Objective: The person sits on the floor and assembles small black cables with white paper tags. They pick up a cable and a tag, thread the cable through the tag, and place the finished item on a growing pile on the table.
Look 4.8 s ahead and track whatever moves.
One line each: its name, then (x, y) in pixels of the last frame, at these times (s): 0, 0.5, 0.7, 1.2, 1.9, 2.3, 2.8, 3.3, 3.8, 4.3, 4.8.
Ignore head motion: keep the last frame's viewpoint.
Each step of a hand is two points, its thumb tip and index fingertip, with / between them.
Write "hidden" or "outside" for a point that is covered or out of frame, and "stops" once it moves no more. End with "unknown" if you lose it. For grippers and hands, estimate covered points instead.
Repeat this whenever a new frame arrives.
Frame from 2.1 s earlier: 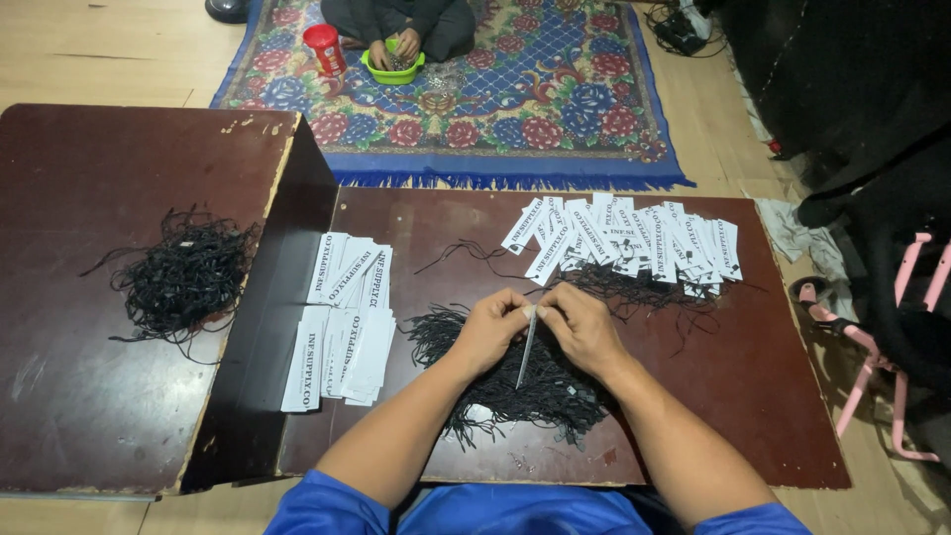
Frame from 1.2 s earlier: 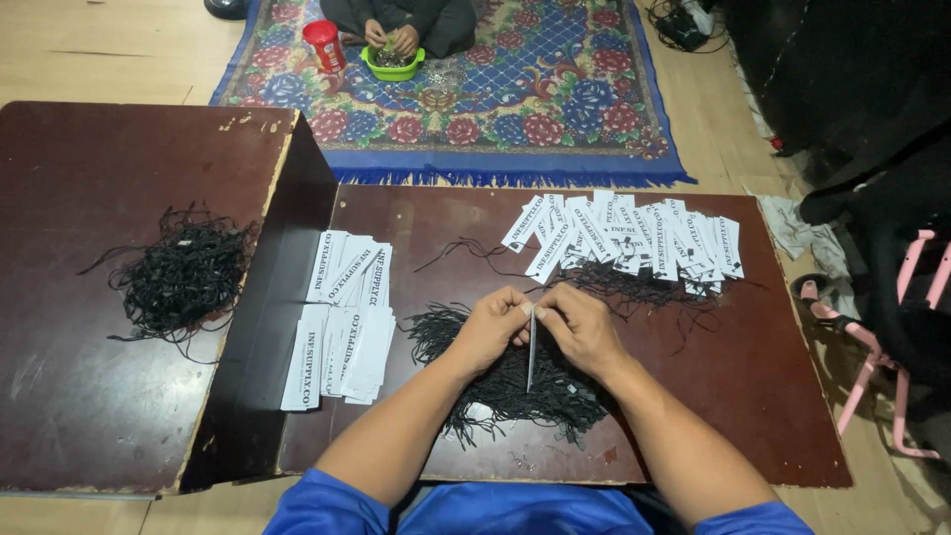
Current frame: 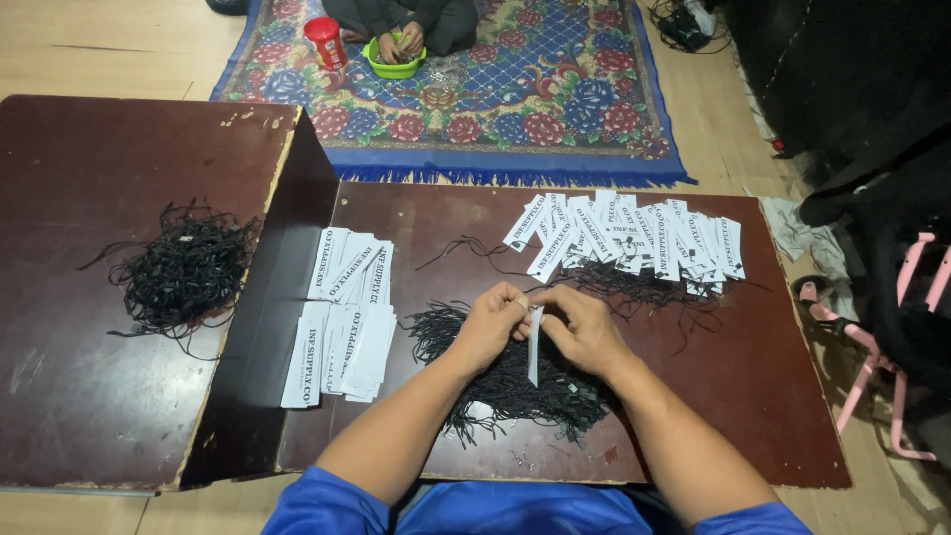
white paper tag: (535, 346) (539, 330) (538, 330) (539, 267) (542, 265) (522, 282) (539, 266) (550, 257) stops
left hand: (527, 301)/(527, 307) (526, 299)/(531, 305) (530, 306)/(529, 312) (507, 283)/(508, 288) (514, 287)/(517, 271) (541, 311)/(540, 301) (521, 301)/(524, 304) (527, 313)/(540, 304) (525, 294)/(526, 301) (519, 289)/(520, 297) (533, 313)/(531, 298)
right hand: (542, 314)/(532, 301) (561, 304)/(553, 297) (562, 304)/(554, 296) (555, 298)/(553, 297) (562, 289)/(562, 292) (547, 302)/(548, 306) (559, 288)/(557, 293) (568, 280)/(566, 285) stops

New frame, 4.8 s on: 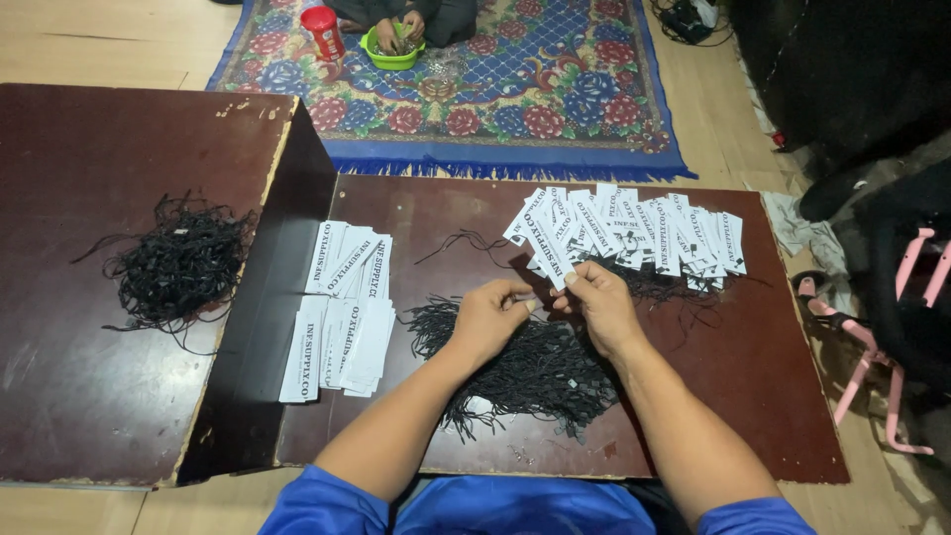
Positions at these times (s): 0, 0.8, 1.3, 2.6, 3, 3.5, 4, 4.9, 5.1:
white paper tag: (550, 254) (579, 227) (703, 198) (749, 276) (766, 270) (736, 282) stops
thin black cable: (544, 297) (552, 290) (627, 282) hidden hidden hidden hidden hidden hidden
left hand: (532, 307)/(530, 291) (527, 305)/(521, 308) (528, 306)/(525, 307) (532, 317)/(527, 311) (531, 316)/(527, 312) (531, 316)/(528, 312) (496, 280)/(506, 273) (522, 307)/(524, 299) (524, 310)/(522, 302)
right hand: (565, 275)/(562, 279) (590, 263)/(587, 267) (695, 242)/(692, 245) (746, 300)/(751, 291) (760, 302)/(770, 288) (738, 291)/(742, 285) (570, 317)/(566, 312) (564, 322)/(574, 321) (572, 313)/(576, 318)

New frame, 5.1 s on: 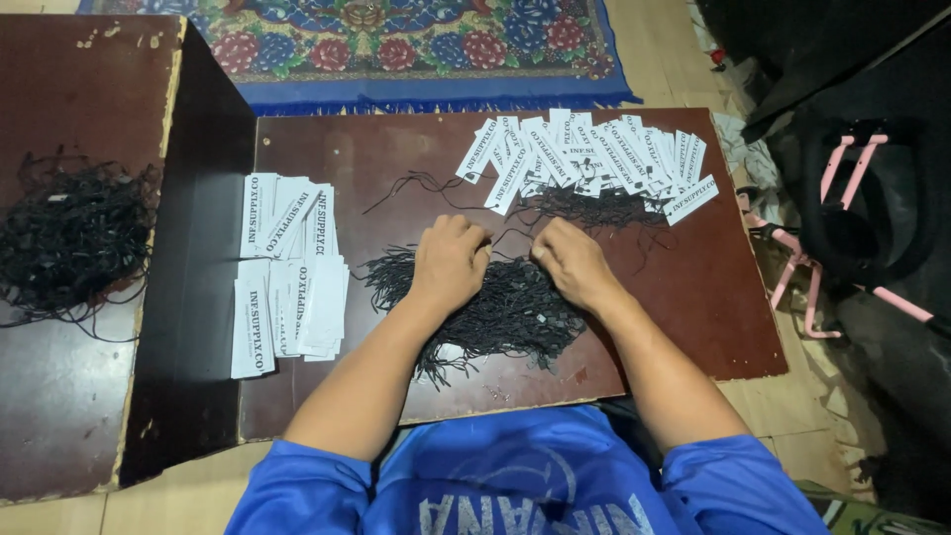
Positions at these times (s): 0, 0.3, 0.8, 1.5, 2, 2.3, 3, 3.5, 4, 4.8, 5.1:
left hand: (487, 251)/(483, 243) (489, 252)/(489, 242) (484, 260)/(488, 254) (522, 275)/(516, 266) (518, 273)/(513, 269) (488, 242)/(479, 244) (492, 244)/(486, 245) (494, 244)/(490, 247) (500, 249)/(495, 249) (492, 242)/(500, 231) (504, 254)/(508, 233)
right hand: (536, 249)/(539, 253) (577, 226)/(569, 220) (559, 245)/(546, 254) (541, 253)/(533, 248) (538, 250)/(532, 246) (560, 238)/(544, 239) (561, 238)/(549, 234) (545, 244)/(540, 233) (538, 250)/(537, 254) (540, 249)/(540, 240) (517, 262)/(518, 251)

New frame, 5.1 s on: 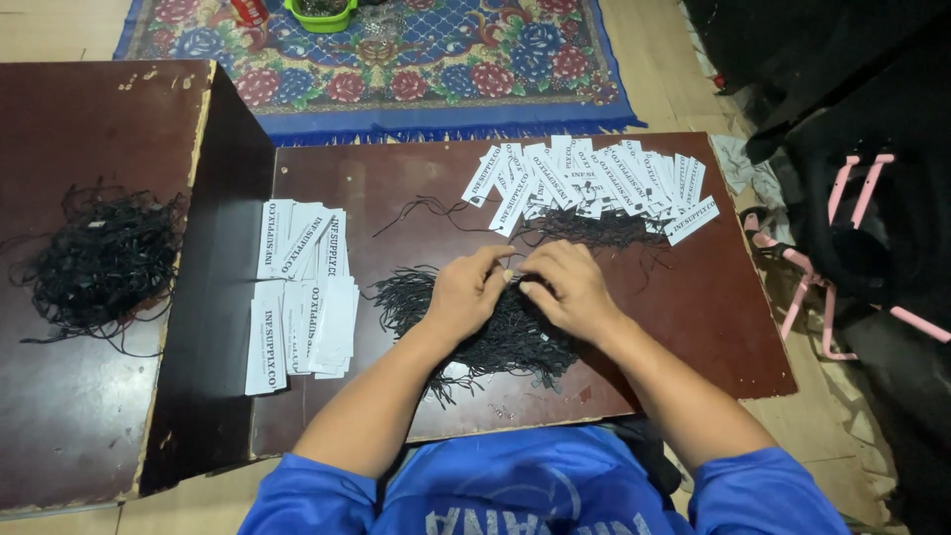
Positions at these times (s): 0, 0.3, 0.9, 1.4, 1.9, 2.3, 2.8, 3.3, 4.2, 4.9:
white paper tag: hidden hidden hidden hidden hidden hidden hidden (320, 200) (495, 258) (507, 265)
left hand: (507, 274)/(512, 254) (504, 271)/(507, 251) (490, 259)/(492, 247) (384, 223)/(365, 209) (325, 237)/(302, 232) (324, 234)/(302, 231) (304, 228)/(290, 221) (321, 215)/(317, 219) (486, 272)/(503, 242) (505, 277)/(511, 250)
right hand: (520, 282)/(521, 271) (507, 276)/(515, 278) (527, 254)/(526, 256) (524, 259)/(525, 265) (522, 262)/(524, 267) (521, 264)/(523, 269) (521, 264)/(523, 269) (518, 263)/(520, 269) (512, 260)/(514, 264) (522, 256)/(524, 263)

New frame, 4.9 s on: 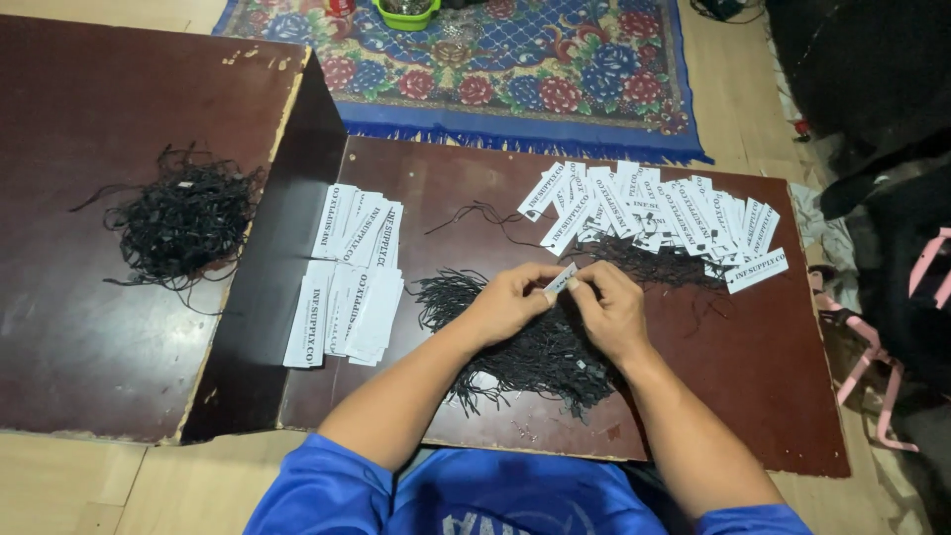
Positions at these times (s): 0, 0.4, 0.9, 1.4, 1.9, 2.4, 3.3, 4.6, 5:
white paper tag: (556, 285) (548, 307) stops

